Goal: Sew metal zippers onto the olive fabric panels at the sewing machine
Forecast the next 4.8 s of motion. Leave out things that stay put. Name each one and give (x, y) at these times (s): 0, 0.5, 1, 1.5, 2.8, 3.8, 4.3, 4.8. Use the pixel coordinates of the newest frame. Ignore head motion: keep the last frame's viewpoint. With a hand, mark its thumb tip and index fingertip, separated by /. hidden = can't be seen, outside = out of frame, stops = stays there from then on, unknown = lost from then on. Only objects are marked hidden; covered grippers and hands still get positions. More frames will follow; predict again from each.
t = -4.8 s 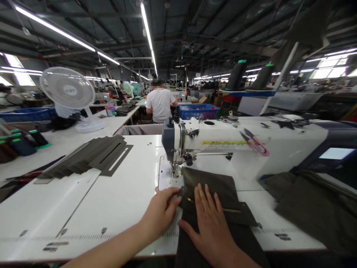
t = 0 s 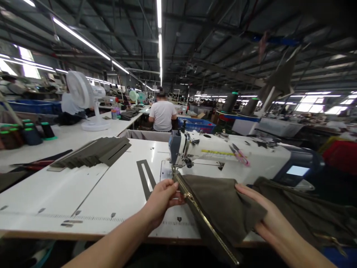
olive fabric panel with metal zipper: (218, 208) (246, 214) (240, 218) (211, 210) (197, 204) stops
slotted olive fabric strip: (147, 179) (147, 179) (147, 179) (147, 179) (147, 179) (149, 179) (157, 206) (150, 200)
left hand: (182, 183)/(181, 187) (218, 204)/(226, 208) (215, 174)/(223, 170) (182, 201)/(184, 194) (190, 224)/(184, 184) (157, 208)/(154, 181) (152, 237)/(159, 197) (149, 184)/(157, 181)
right hand: (236, 186)/(234, 182) (248, 176)/(243, 173) (275, 181)/(242, 182) (216, 190)/(215, 187) (191, 197)/(195, 180) (185, 193)/(180, 181) (183, 196)/(176, 183) (183, 194)/(179, 182)

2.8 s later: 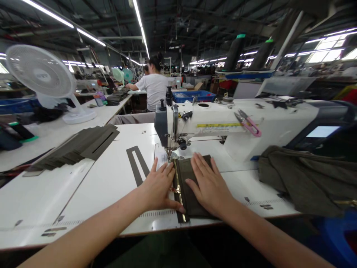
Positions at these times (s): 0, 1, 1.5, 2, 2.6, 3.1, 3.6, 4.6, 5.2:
olive fabric panel with metal zipper: (195, 188) (197, 186) (195, 188) (196, 186) (198, 188) (198, 183) (198, 182) (195, 175) (194, 170)
slotted olive fabric strip: (139, 165) (139, 168) (151, 196) (145, 189) (175, 193) (171, 189) (169, 184) (174, 183) (174, 178)
left hand: (187, 213)/(179, 169) (149, 202)/(143, 171) (145, 234)/(149, 190) (138, 176)/(147, 170) (165, 177)/(173, 172) (164, 175)/(173, 168) unknown
right hand: (188, 181)/(191, 162) (181, 177)/(174, 165) (178, 182)/(170, 169) (179, 179)/(173, 166) (180, 182)/(172, 167) (175, 179)/(169, 163) (176, 176)/(171, 161) (180, 175)/(171, 163) (181, 176)/(171, 162)

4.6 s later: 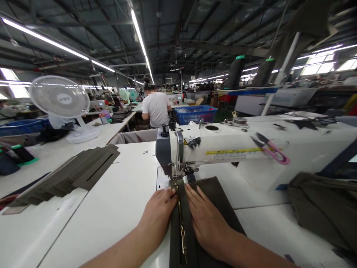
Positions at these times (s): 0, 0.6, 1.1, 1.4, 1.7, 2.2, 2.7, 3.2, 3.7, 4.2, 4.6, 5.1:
olive fabric panel with metal zipper: (209, 216) (207, 208) (208, 207) (207, 205) (206, 204) (206, 206) (208, 213) (208, 208) (204, 193) (202, 188) stops
slotted olive fabric strip: (182, 225) (181, 216) (183, 215) (182, 212) (180, 211) (181, 212) (180, 210) (180, 207) (179, 193) (178, 186) (178, 185) (180, 191)
left hand: (173, 203)/(181, 199) (176, 199)/(182, 196) (175, 200)/(183, 197) (177, 198)/(181, 196) (175, 198)/(181, 194) (172, 193)/(178, 193) (169, 216)/(180, 208) (175, 213)/(181, 207) (175, 196)/(178, 194) (170, 201)/(178, 193) (178, 213)/(180, 210) (174, 213)/(181, 215)
right hand: (189, 214)/(177, 195) (190, 215)/(177, 194) (189, 213)/(176, 194) (189, 214)/(175, 194) (185, 211)/(174, 194) (186, 208)/(177, 192) (187, 255)/(177, 246) (188, 245)/(179, 242) (182, 218)/(175, 216) (183, 206)/(179, 200) (186, 190)/(178, 191) (184, 186)/(182, 188)

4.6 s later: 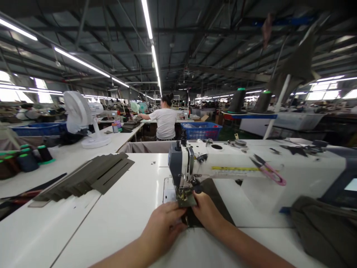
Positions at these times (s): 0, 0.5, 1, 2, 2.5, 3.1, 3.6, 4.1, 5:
olive fabric panel with metal zipper: (208, 201) (207, 201) (208, 201) (209, 201) (207, 202) (208, 197) (207, 196) (205, 195) (206, 192)
slotted olive fabric strip: (186, 196) (187, 202) (188, 199) (188, 201) (186, 204) (187, 200) (187, 199) (187, 198) (186, 195)
left hand: (186, 221)/(188, 219) (182, 222)/(188, 225) (182, 221)/(187, 223) (186, 227)/(186, 230) (183, 230)/(190, 221) (183, 216)/(189, 214) (181, 213)/(185, 213) (182, 206)/(184, 209) (182, 200)/(181, 204)
right hand: (193, 201)/(185, 202) (191, 197)/(189, 200) (191, 192)/(193, 195) (195, 191)/(194, 194) (193, 230)/(183, 221) (193, 215)/(186, 214) (199, 210)/(193, 207) (199, 209)/(190, 202) (196, 199)/(187, 197)

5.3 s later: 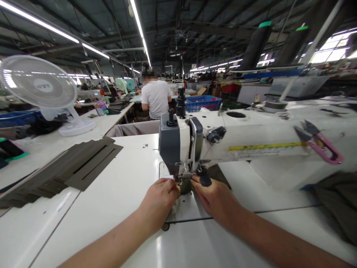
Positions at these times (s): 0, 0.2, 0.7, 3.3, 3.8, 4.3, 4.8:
olive fabric panel with metal zipper: (211, 177) (210, 178) (211, 178) (226, 220) (218, 219) (218, 218) (218, 221)
slotted olive fabric strip: (184, 183) (184, 184) (184, 184) (215, 187) (216, 186) (215, 185) (217, 183)
left hand: (178, 192)/(179, 195) (177, 193)/(181, 194) (177, 191)/(181, 192) (191, 215)/(198, 214) (173, 189)/(179, 189) (177, 196)/(182, 194) (181, 195)/(183, 193)

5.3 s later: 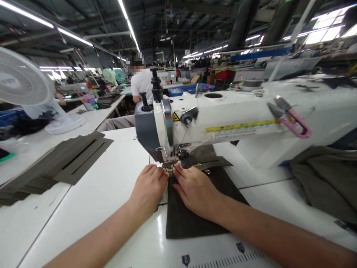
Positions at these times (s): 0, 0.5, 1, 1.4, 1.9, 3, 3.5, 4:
olive fabric panel with metal zipper: (201, 197) (200, 194) (200, 193) (198, 191) (180, 228) (188, 230) (203, 183) (205, 216)
slotted olive fabric strip: (201, 165) (200, 164) (200, 164) (200, 163) (197, 217) (196, 195) (202, 176) (177, 219)
left hand: (166, 178)/(168, 178) (166, 178)/(167, 178) (166, 176)/(167, 177) (164, 176)/(166, 177) (167, 214)/(179, 214) (182, 202)/(188, 198) (168, 174)/(169, 176) (161, 226)/(173, 226)
right hand: (176, 183)/(172, 171) (176, 182)/(171, 170) (175, 182)/(171, 171) (181, 178)/(173, 169) (195, 215)/(203, 236) (212, 198)/(214, 208) (170, 217)/(182, 213) (196, 170)/(190, 158)

